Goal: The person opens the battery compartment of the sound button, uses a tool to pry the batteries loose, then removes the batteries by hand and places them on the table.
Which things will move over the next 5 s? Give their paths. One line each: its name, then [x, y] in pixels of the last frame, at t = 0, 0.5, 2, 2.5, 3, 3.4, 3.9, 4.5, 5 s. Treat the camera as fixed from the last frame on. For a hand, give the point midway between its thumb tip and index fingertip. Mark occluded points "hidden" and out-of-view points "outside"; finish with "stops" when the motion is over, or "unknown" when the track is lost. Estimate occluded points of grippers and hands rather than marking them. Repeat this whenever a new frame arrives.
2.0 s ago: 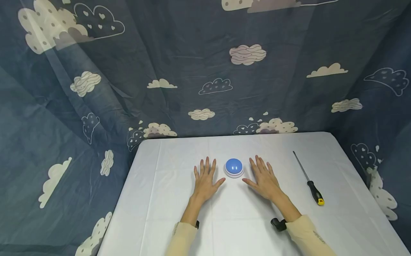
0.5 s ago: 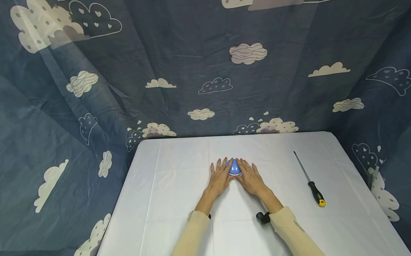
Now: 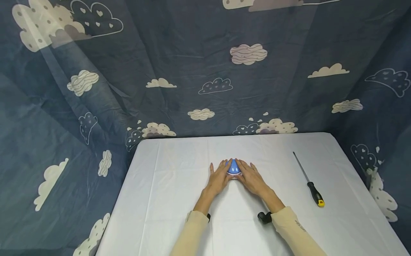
blue and white sound button: [234, 169] [233, 171] [236, 173] [237, 170] [236, 172] [237, 176] stops
left hand: [238, 167] [237, 168] [235, 165] [235, 163] [235, 164] [237, 167] [237, 169] [237, 173] [241, 174]
right hand: [242, 167] [240, 170] [247, 163] [251, 163] [248, 165] [244, 175] stops

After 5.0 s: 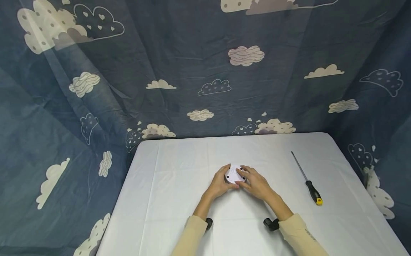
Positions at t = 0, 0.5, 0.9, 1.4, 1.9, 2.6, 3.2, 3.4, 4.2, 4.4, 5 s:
white battery cover: [235, 178] [233, 178] [233, 178] [232, 178] [232, 179] [235, 180] [237, 181] [237, 181] [245, 175] [258, 165] [286, 153]
right hand: [242, 175] [241, 176] [241, 175] [242, 177] [243, 178] [242, 180] [246, 180] [245, 180] [250, 176] [264, 167] [291, 156]

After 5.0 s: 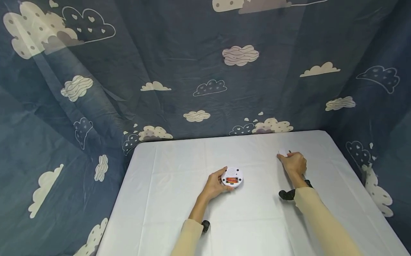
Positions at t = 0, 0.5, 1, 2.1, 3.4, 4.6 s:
black and yellow screwdriver: [305, 181] [305, 181] [306, 180] [286, 171] [271, 172] [269, 169]
right hand: [289, 155] [293, 158] [314, 183] [303, 172] [287, 165] [282, 165]

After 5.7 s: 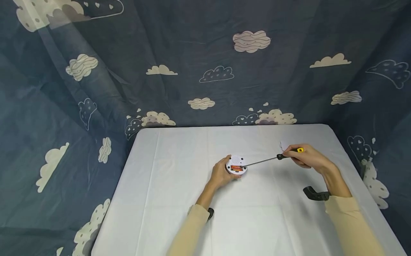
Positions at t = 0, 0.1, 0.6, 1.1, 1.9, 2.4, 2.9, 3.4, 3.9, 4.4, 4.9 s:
black and yellow screwdriver: [275, 158] [277, 159] [278, 168] [281, 166] [277, 164] [276, 162] [276, 161] [276, 161] [275, 161] [269, 170] [280, 166]
right hand: [287, 155] [289, 156] [296, 167] [297, 164] [291, 161] [288, 159] [289, 158] [289, 158] [287, 159] [281, 169] [294, 165]

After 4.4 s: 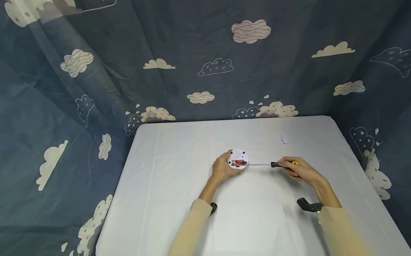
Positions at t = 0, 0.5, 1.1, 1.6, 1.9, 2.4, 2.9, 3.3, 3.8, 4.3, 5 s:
black and yellow screwdriver: [270, 164] [280, 160] [279, 159] [279, 158] [275, 156] [278, 155] [281, 162] [278, 164] [279, 159] [273, 158] [281, 164]
right hand: [282, 163] [296, 159] [294, 157] [293, 157] [288, 155] [292, 154] [298, 161] [294, 163] [293, 158] [285, 156] [300, 166]

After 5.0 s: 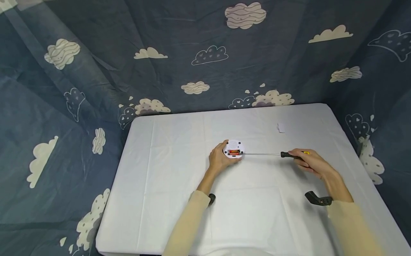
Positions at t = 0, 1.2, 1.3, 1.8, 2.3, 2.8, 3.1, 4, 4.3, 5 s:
black and yellow screwdriver: [277, 154] [310, 147] [310, 148] [303, 151] [299, 157] stops
orange battery: [234, 151] [234, 152] [234, 152] [235, 154] [234, 155] [234, 156] [233, 157] [254, 150] [292, 135] [311, 135]
right hand: [296, 156] [319, 152] [320, 153] [312, 160] [307, 159] [246, 148] [241, 154] [261, 151] [300, 139] [319, 139]

